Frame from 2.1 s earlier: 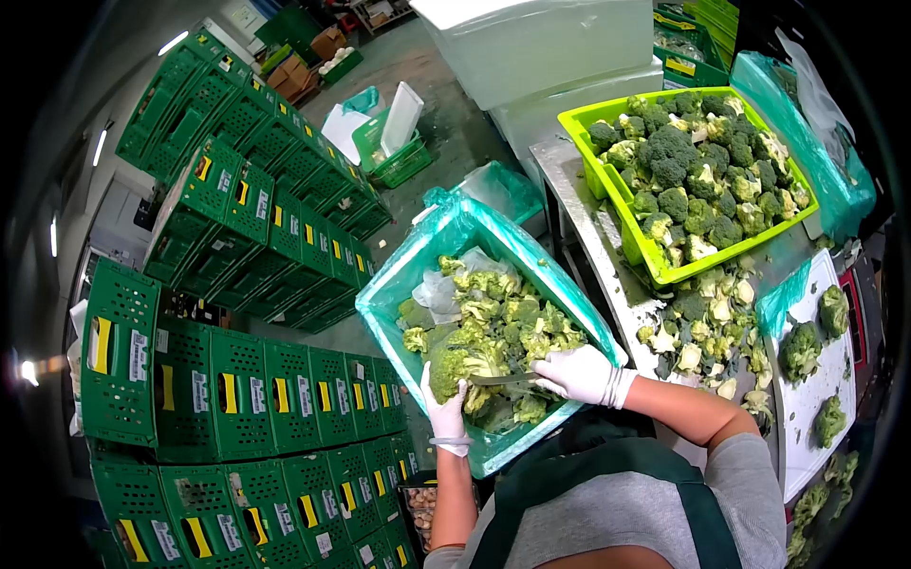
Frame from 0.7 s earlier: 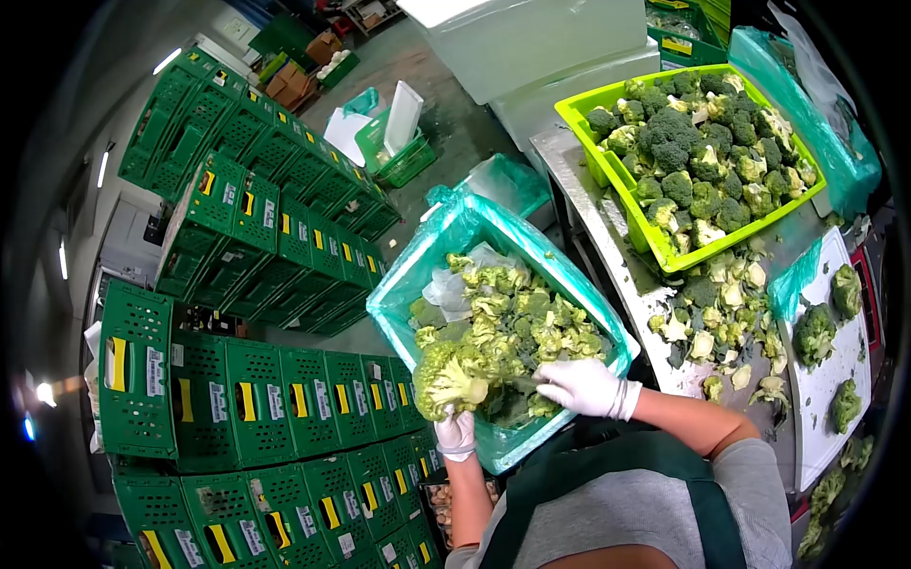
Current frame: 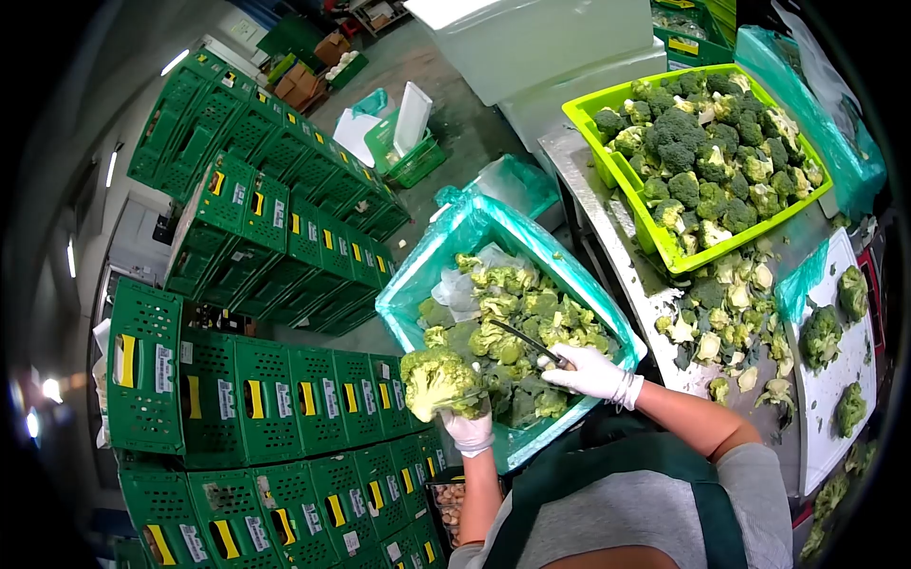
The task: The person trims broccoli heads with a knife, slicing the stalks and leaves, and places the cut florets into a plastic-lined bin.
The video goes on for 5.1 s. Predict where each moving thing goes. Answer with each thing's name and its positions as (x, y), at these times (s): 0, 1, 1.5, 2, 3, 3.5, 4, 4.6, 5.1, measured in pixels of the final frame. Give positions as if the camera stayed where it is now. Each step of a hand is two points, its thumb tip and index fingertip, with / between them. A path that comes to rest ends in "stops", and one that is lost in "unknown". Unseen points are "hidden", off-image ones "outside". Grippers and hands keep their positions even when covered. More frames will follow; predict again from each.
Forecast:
curved knife with wooden handle: (542, 350) (518, 391) (529, 398) (532, 346) (528, 377) (532, 375) (525, 324) (526, 327) (686, 367)
broccoli head: (441, 384) (438, 360) (453, 340) (446, 367) (455, 354) (450, 355) (486, 367) (496, 372) (507, 351)
left hand: (440, 406)/(446, 376) (441, 383)/(447, 359) (449, 360)/(443, 344) (444, 375)/(450, 351) (460, 368)/(448, 345) (448, 373)/(448, 349) (478, 384)/(467, 365) (486, 388)/(479, 370) (497, 368)/(484, 347)
right hand: (544, 377)/(546, 370) (519, 389)/(512, 405) (515, 386)/(516, 405) (527, 365)/(522, 362) (530, 379)/(523, 395) (537, 383)/(528, 401) (512, 362)/(517, 326) (508, 359)/(514, 335) (539, 372)/(547, 330)

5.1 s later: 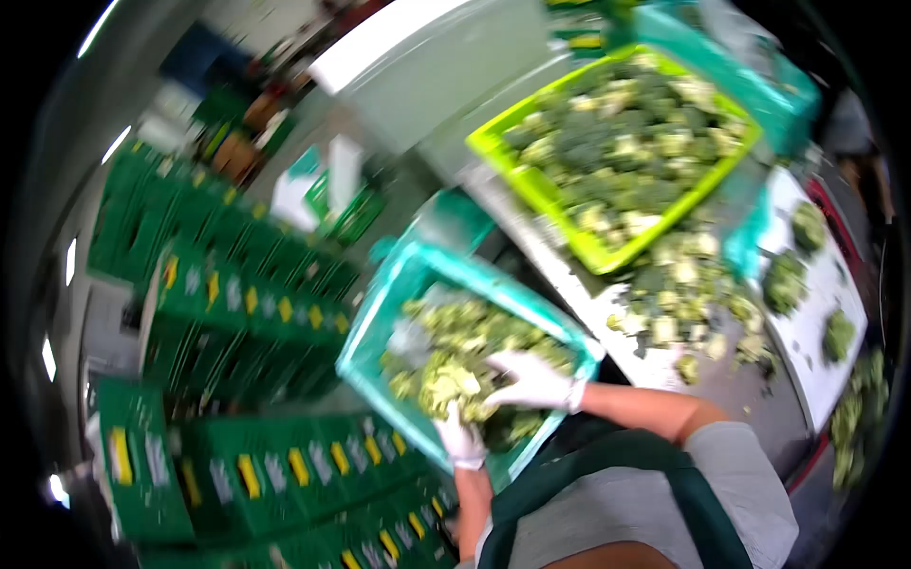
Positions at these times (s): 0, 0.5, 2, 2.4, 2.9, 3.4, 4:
curved knife with wooden handle: (637, 358) (762, 344) (620, 351) (592, 377) (489, 417) (527, 328) hidden
broccoli head: (458, 385) (756, 303) hidden hidden hidden hidden hidden
broccoli head: hidden hidden (491, 417) (469, 418) (469, 414) (417, 440) (418, 424)
left hand: (455, 403)/(439, 386) (537, 357)/(523, 328) (496, 446)/(492, 412) (460, 430)/(439, 411) (459, 432)/(469, 417) (422, 463)/(421, 449) (421, 445)/(392, 436)
right hand: (490, 399)/(490, 359) (772, 321)/(756, 313) (610, 358)/(603, 357) (595, 394)/(588, 387) (511, 401)/(507, 399) (528, 334)/(529, 325) (497, 374)/(497, 366)

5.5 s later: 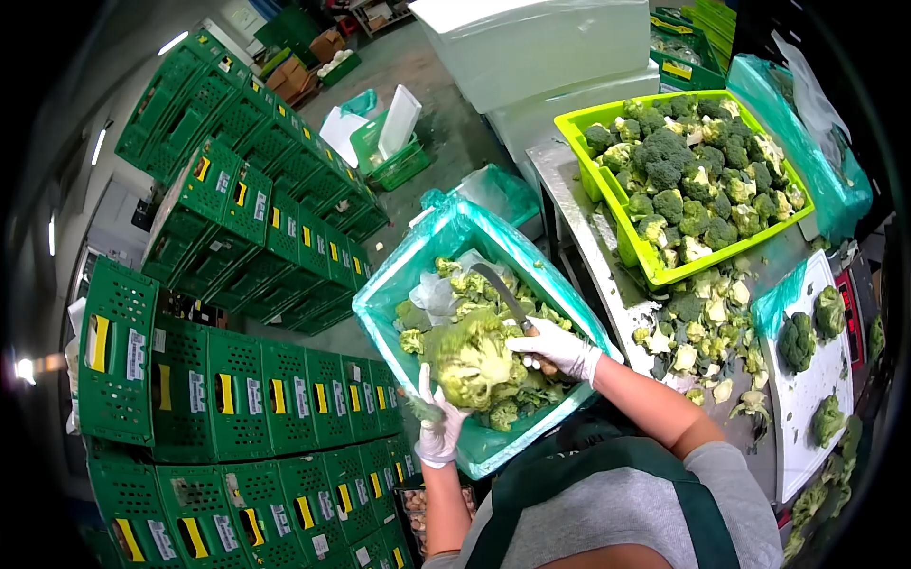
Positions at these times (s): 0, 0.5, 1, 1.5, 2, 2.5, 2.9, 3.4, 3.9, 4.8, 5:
curved knife with wooden handle: (520, 316) (506, 373) (504, 399) (508, 367) (534, 371) (533, 376) (680, 408) (782, 420) (814, 403) (614, 379) (618, 378)
broccoli head: (474, 361) (432, 349) (437, 332) (435, 350) (436, 346) (423, 354) (491, 344) (787, 387) hidden hidden hidden
left hand: (444, 407)/(439, 365) (436, 368)/(438, 354) (439, 353)/(439, 344) (437, 370)/(427, 352) (436, 360)/(407, 346) (419, 367)/(396, 352) (484, 369)/(463, 347) (606, 352)/(601, 325) (564, 339)/(560, 321) (471, 349)/(449, 328) (492, 379)/(477, 355)
right hand: (507, 347)/(502, 337) (517, 372)/(511, 387) (496, 380)/(489, 401) (512, 369)/(511, 385) (539, 383)/(540, 400) (538, 377)/(534, 395) (532, 367)/(531, 348) (793, 406)/(786, 397) (799, 382)/(797, 373) (611, 392)/(604, 394) (614, 390)/(605, 392)

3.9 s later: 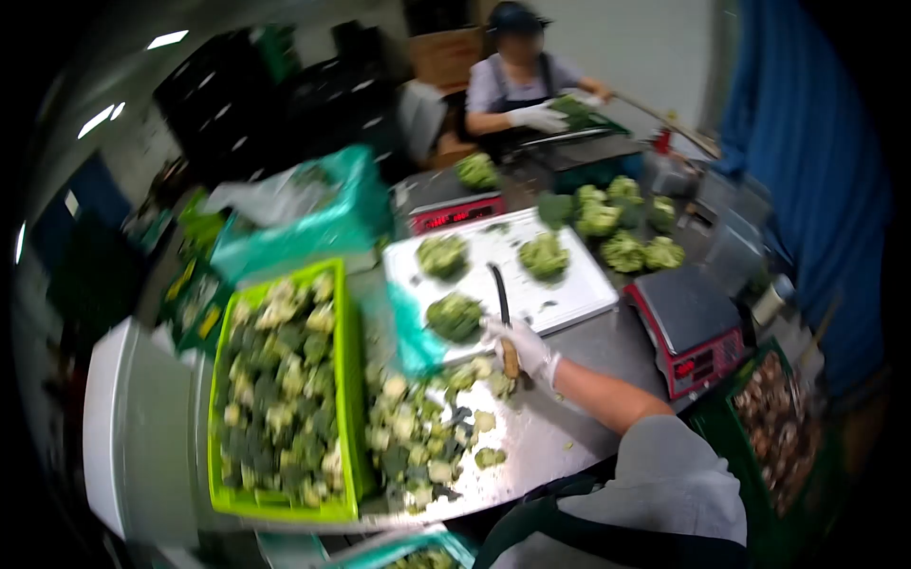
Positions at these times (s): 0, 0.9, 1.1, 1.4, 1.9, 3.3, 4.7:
curved knife with wooden handle: (505, 321) (445, 549) (444, 546) (434, 549) (445, 529) outside outside
right hand: (478, 352)/(470, 348) (456, 555)/(459, 557) (455, 551)/(457, 555) (442, 552)/(445, 557) (450, 534)/(451, 538) outside outside

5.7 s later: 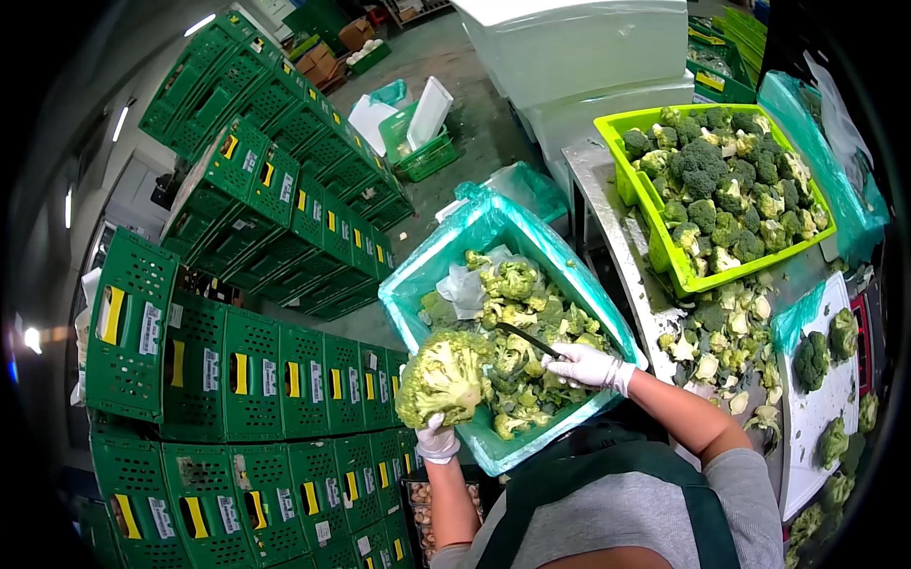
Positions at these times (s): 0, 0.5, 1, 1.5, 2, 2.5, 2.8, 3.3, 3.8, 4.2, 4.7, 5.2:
curved knife with wooden handle: (548, 350) (550, 343) (558, 332) (569, 417) (549, 347) (546, 338) (570, 366) (571, 411) (559, 356) (542, 342) (533, 406) (544, 403)
large broccoli head: (446, 378) (474, 373) (481, 366) (460, 363) (486, 359) (505, 368) (491, 360) (494, 356) (463, 359) (478, 359) (455, 347) (463, 344)
left hand: (439, 415)/(420, 377) (467, 415)/(439, 371) (478, 392)/(450, 359) (460, 380)/(437, 343) (469, 387)/(452, 359) (480, 387)/(474, 366) (478, 377)/(457, 357) (473, 363)/(456, 343) (437, 373)/(452, 352) (455, 378)/(472, 358) (446, 376)/(445, 353) (456, 369)/(436, 361)
right hand: (547, 366)/(548, 369) (546, 363)/(538, 352) (562, 350)/(555, 353) (571, 409)/(577, 427) (543, 366)/(535, 355) (540, 360)/(532, 332) (573, 368)/(567, 381) (564, 410)/(566, 429) (553, 370)/(547, 369) (539, 359)/(534, 346) (523, 390)/(516, 409) (533, 383)/(530, 402)

